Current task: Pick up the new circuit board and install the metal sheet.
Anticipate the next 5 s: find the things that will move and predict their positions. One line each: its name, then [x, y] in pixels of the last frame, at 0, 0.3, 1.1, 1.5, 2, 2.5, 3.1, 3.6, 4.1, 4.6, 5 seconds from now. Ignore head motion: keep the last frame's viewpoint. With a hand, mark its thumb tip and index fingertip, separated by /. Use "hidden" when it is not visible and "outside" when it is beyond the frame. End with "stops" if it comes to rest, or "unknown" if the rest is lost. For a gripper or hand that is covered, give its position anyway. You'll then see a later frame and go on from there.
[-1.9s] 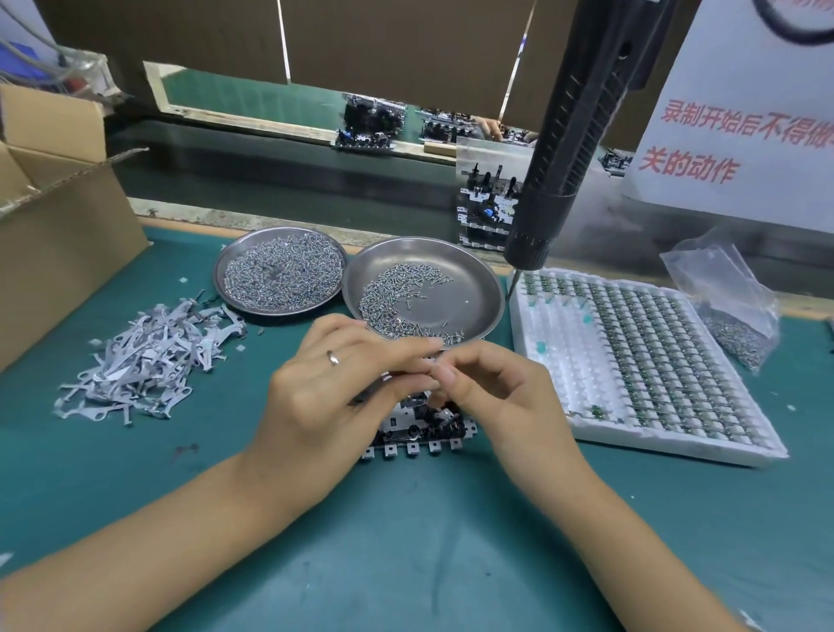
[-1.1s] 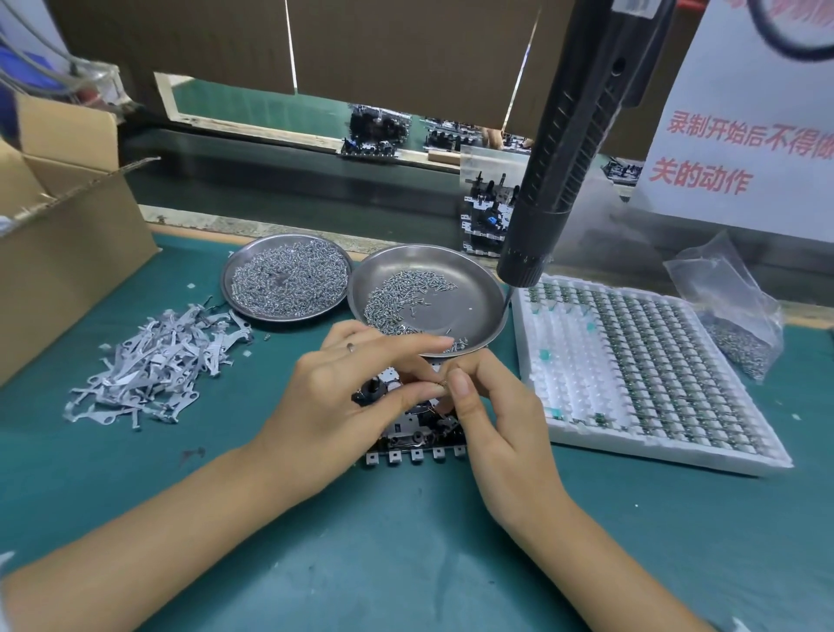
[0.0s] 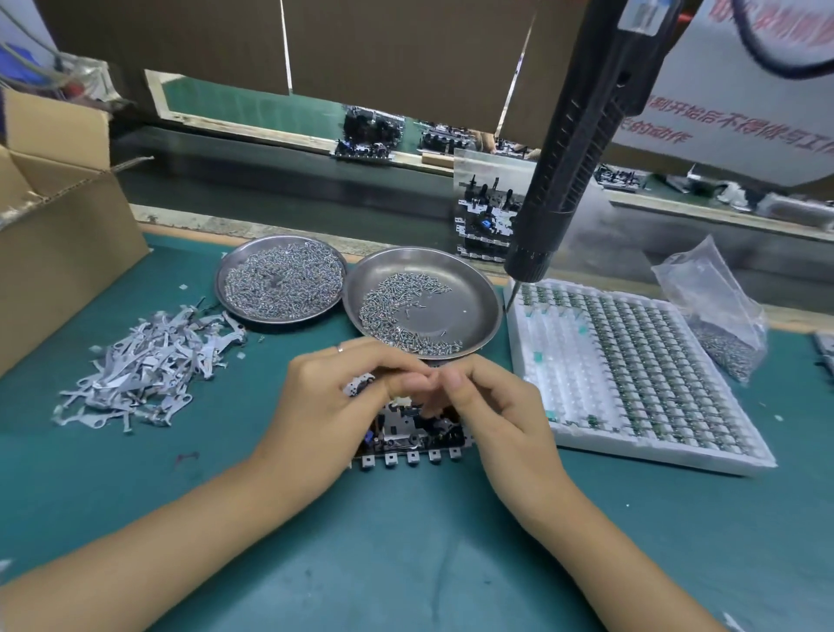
small green and silver component: hidden hidden hidden hidden hidden hidden hidden [543, 341] [434, 370] [435, 376] [414, 378]
left hand: [425, 372]/[436, 366] [378, 322]/[378, 305] [410, 358]/[401, 329] [420, 370]/[414, 344] [435, 384]/[449, 349] [405, 351]/[409, 332] [414, 367]/[417, 339] [419, 369]/[431, 344] [426, 381]/[434, 358] [435, 381]/[441, 362] [429, 391]/[432, 340]
right hand: [438, 365]/[418, 387] [426, 339]/[429, 329] [423, 362]/[408, 355] [428, 377]/[412, 373] [444, 396]/[440, 393] [597, 306]/[577, 294] [596, 297]/[575, 301] [534, 348]/[528, 338] [438, 386]/[434, 357] [433, 380]/[430, 352] [426, 394]/[419, 378]

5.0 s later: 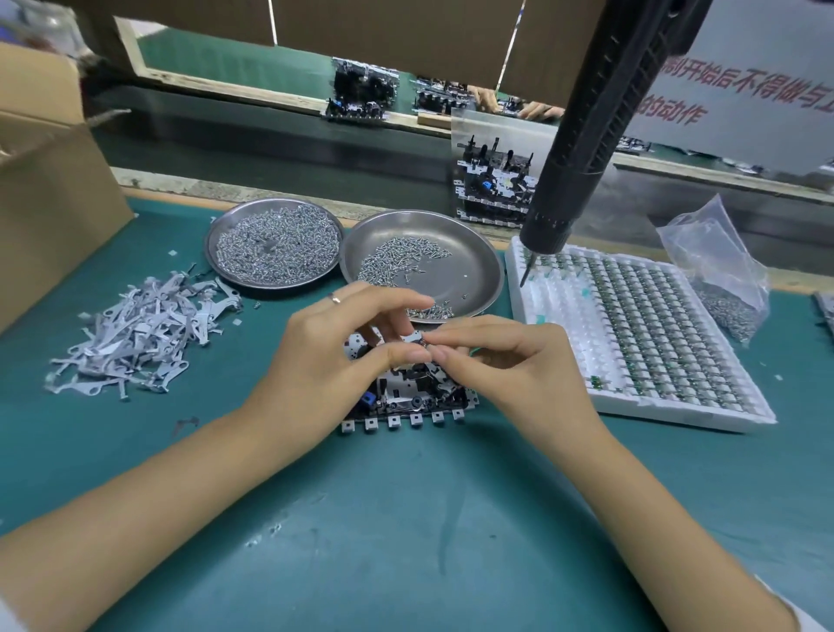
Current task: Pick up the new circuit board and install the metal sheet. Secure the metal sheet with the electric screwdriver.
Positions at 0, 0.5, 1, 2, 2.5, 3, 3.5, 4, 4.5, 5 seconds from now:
black electric screwdriver: [602, 94] [602, 94] [602, 94] [592, 74] [544, 152] [541, 172] [539, 177] [541, 179] [543, 177] [557, 175]
small green and silver component: [417, 339] [397, 392] [398, 399] [406, 392] hidden hidden hidden hidden hidden [400, 397]
left hand: [433, 352]/[436, 299] [374, 335]/[392, 327] [400, 413]/[410, 363] [406, 409]/[417, 379] [404, 409]/[408, 385] [403, 405]/[407, 384] [404, 406]/[406, 384] [403, 405]/[404, 384] [404, 407]/[406, 383] [403, 408]/[414, 380]
right hand: [430, 356]/[423, 339] [405, 403]/[393, 392] [405, 405]/[393, 387] [518, 85]/[576, 64] [437, 205]/[468, 181] [431, 207]/[467, 188] [429, 213]/[460, 194] [426, 219]/[457, 199] [425, 224]/[455, 207] [447, 212]/[482, 209]

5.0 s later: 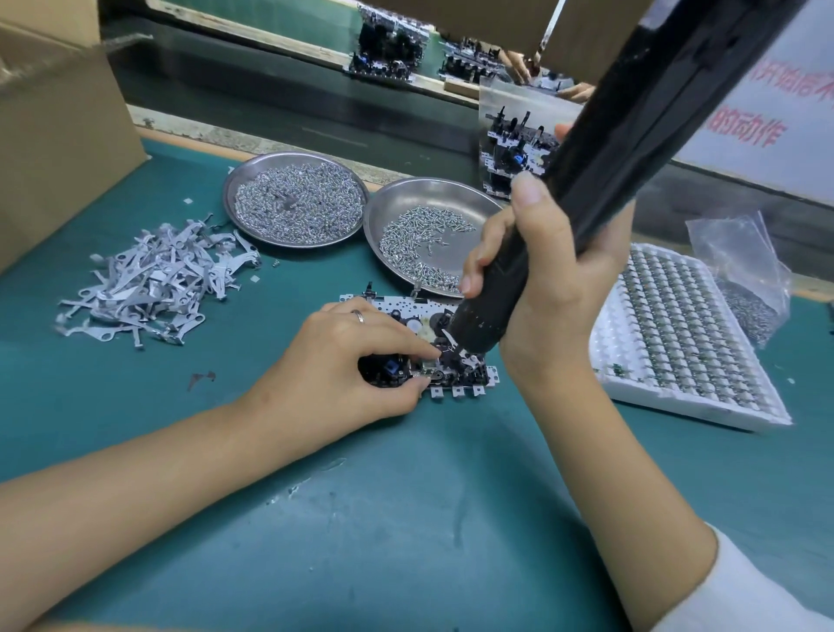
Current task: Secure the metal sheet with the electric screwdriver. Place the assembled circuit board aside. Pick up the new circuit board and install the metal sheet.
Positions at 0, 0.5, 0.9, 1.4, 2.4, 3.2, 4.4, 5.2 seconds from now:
black electric screwdriver: [615, 150] [703, 3] stops
black and silver circuit board: [420, 347] [420, 347] [424, 351] [727, 521] outside stops
black and silver circuit board: [517, 150] [517, 150] [517, 150] [517, 150] [517, 150] [519, 133] [390, 348] [390, 350]
left hand: [429, 379]/[440, 353] [425, 342]/[438, 308] [350, 250]/[378, 236] [367, 269]/[394, 261] [401, 229]/[413, 203] [505, 137]/[506, 117] [248, 288]/[230, 223] [243, 240]/[251, 229]
right hand: [509, 177]/[544, 177] [585, 251]/[614, 225] [361, 417]/[364, 388] [684, 560]/[662, 538] [455, 319]/[439, 281] [488, 306]/[464, 273] [400, 393]/[393, 329] [399, 390]/[394, 336]

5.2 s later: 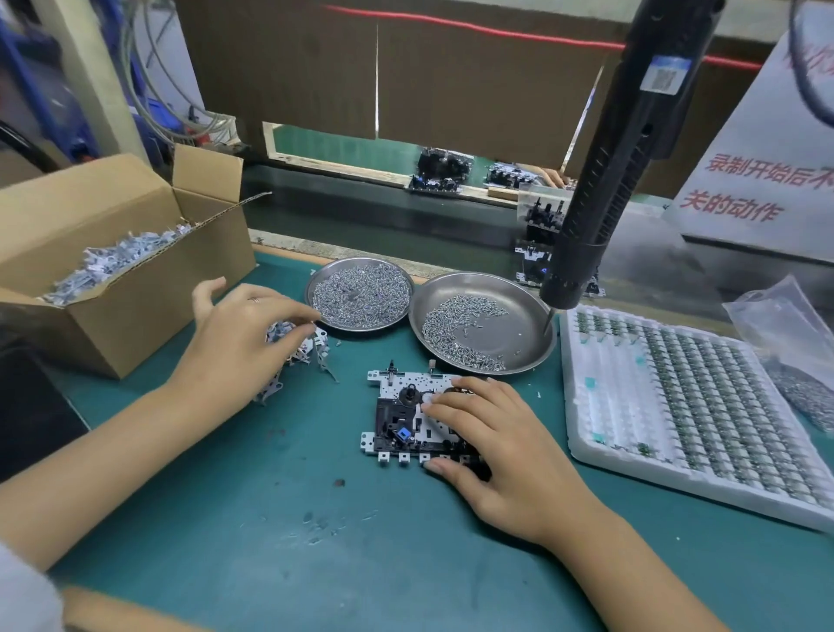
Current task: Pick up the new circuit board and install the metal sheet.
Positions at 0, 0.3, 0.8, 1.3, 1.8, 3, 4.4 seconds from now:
thin grey metal sheet: [317, 334] [405, 382] [438, 415] [438, 420] [434, 428] [438, 426] [426, 422]
left hand: [314, 327]/[320, 319] [399, 360]/[402, 341] [433, 415]/[437, 400] [441, 429]/[442, 401] [436, 433]/[439, 412] [440, 433]/[442, 410] [416, 333]/[426, 329]
right hand: [426, 454]/[425, 406] [441, 411]/[439, 372] [460, 408]/[449, 397] [459, 420]/[444, 403] [446, 442]/[439, 427] [473, 398]/[467, 401] [495, 359]/[486, 332]

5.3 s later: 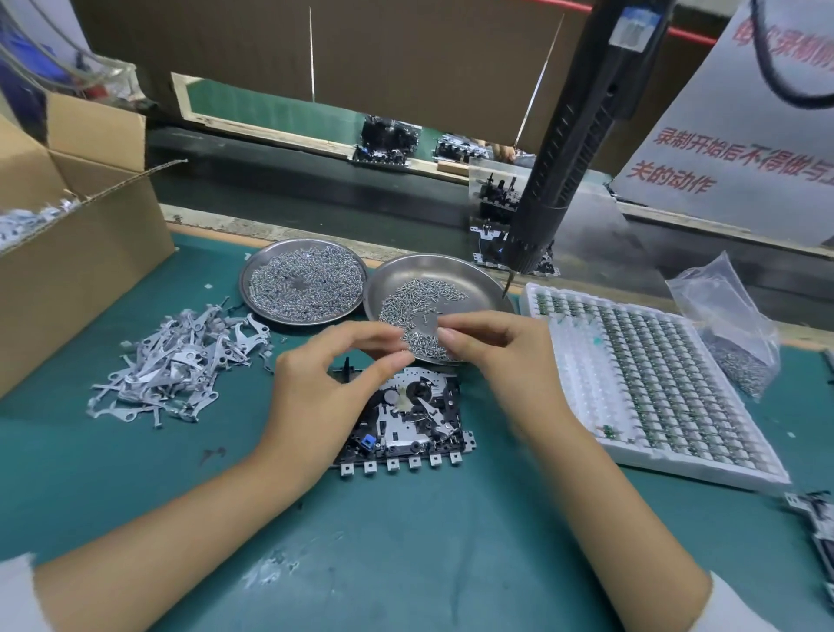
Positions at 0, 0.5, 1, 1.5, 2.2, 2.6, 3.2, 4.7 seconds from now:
small green and silver component: hidden hidden hidden hidden hidden [477, 395] [438, 365] [400, 439]
left hand: [413, 359]/[407, 332] [409, 349]/[397, 310] [398, 342]/[398, 310] [375, 324]/[381, 314] [389, 337]/[390, 322] [423, 368]/[435, 344] [431, 375]/[437, 355] [387, 373]/[400, 364]
right hand: [432, 335]/[434, 321] [414, 343]/[410, 326] [411, 336]/[404, 300] [616, 317]/[591, 306] [606, 305]/[582, 306] [486, 405]/[472, 383] [441, 377]/[441, 353] [406, 442]/[398, 432]

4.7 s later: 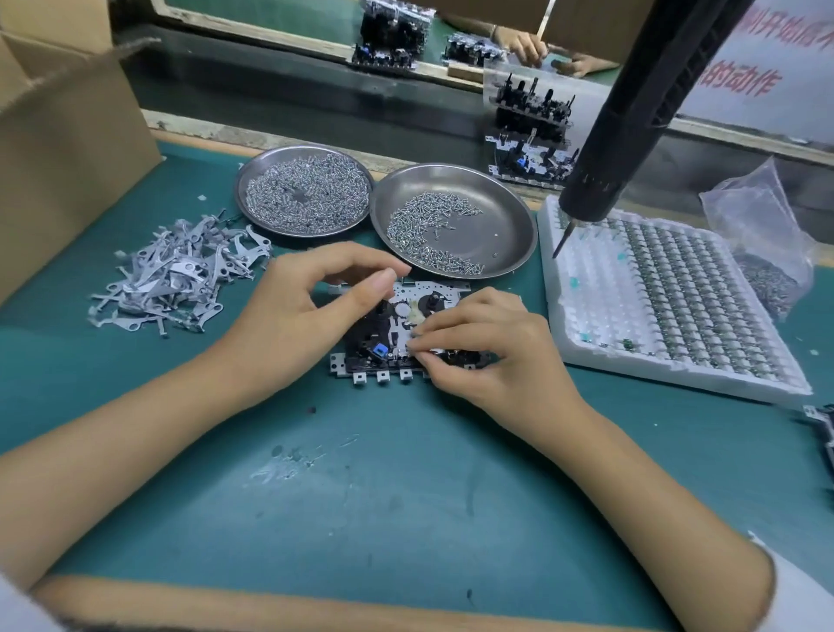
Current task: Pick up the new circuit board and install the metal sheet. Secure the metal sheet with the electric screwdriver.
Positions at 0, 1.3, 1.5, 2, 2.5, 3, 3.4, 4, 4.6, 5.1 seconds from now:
black electric screwdriver: [654, 72] outside outside [576, 80] [553, 97] [557, 102] [552, 105] [563, 109] [620, 29] [620, 29]
black and silver circuit board: [401, 332] [401, 332] [401, 332] [401, 332] [401, 332] [401, 332] [401, 332] [401, 332] [401, 332] [405, 359]
left hand: [398, 276]/[412, 268] [418, 364]/[426, 339] [416, 364]/[428, 339] [418, 361]/[422, 340] [417, 361]/[425, 340] [418, 359]/[422, 338] [416, 360]/[421, 337] [416, 360]/[422, 336] [380, 268]/[392, 257] [348, 238]/[371, 229]
right hand: [418, 353]/[410, 342] [594, 93]/[741, 12] [604, 9]/outside [473, 150]/[511, 139] [463, 134]/[494, 150] [468, 143]/[496, 148] [459, 146]/[489, 153] [485, 140]/[513, 150] [502, 237]/[543, 221] [351, 364]/[401, 261]

